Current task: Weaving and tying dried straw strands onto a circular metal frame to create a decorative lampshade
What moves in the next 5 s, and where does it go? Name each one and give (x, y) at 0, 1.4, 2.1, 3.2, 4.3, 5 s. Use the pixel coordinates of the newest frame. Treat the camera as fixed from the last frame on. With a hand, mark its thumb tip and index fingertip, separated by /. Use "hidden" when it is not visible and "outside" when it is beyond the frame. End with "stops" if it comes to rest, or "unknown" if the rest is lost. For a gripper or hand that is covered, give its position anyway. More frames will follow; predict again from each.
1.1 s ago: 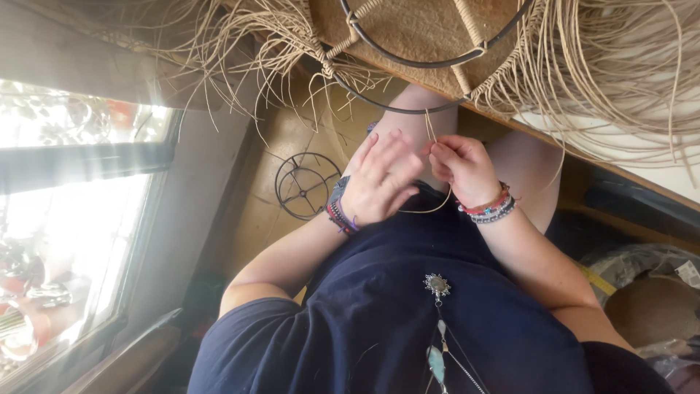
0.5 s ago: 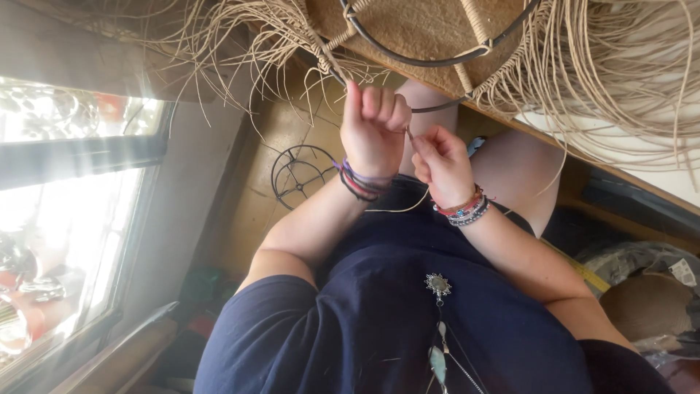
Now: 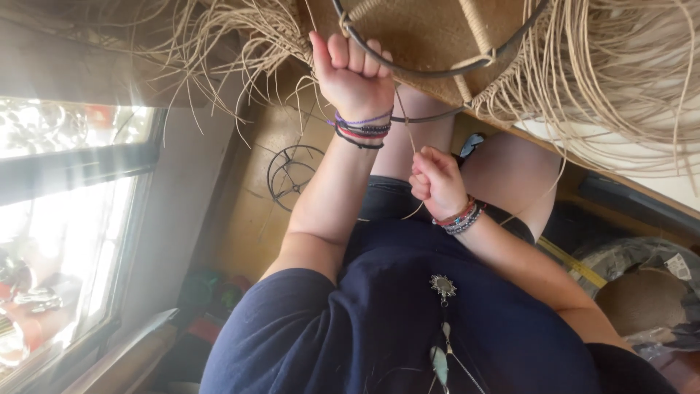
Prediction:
thin dried straw strand: (411, 137) (359, 148) hidden hidden hidden hidden
thin dried straw strand: hidden hidden hidden (482, 257) (447, 249) (467, 190)
left hand: (313, 30)/(341, 68) (350, 111)/(333, 130) (387, 148)/(381, 159) (397, 137)/(390, 178) (403, 119)/(429, 136) (448, 148)/(473, 158)
right hand: (415, 151)/(425, 168) (372, 114)/(410, 116) (583, 71)/(592, 68) (619, 199)/(659, 174) (496, 195)/(474, 203) (477, 194)/(457, 205)

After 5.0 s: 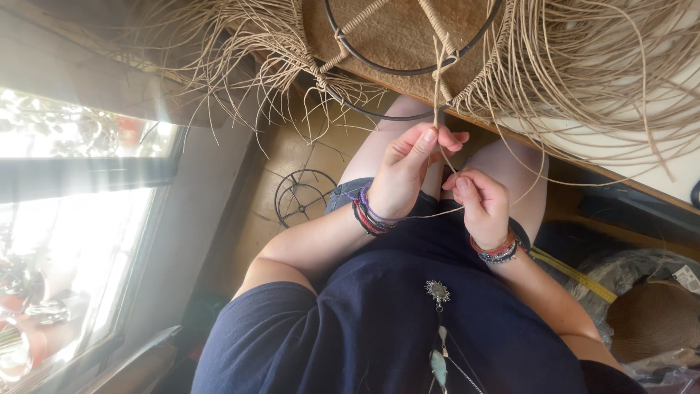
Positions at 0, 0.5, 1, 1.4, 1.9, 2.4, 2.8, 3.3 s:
thin dried straw strand: (451, 166) (406, 158) (398, 156) (402, 174) (416, 152) (449, 175) (433, 193) (375, 160)
left hand: (430, 126)/(452, 135) (326, 65)/(337, 67) (311, 119)/(337, 126) (388, 128)/(387, 94) (418, 188)/(427, 182) (441, 141)/(438, 145) (421, 108)/(417, 64) (371, 192)/(370, 187)
right hand: (460, 172)/(445, 185) (434, 190)/(429, 199) (443, 175)/(437, 185) (408, 107)/(404, 100) (422, 153)/(409, 142) (428, 138)/(435, 149) (424, 138)/(420, 137) (403, 147)/(396, 148)

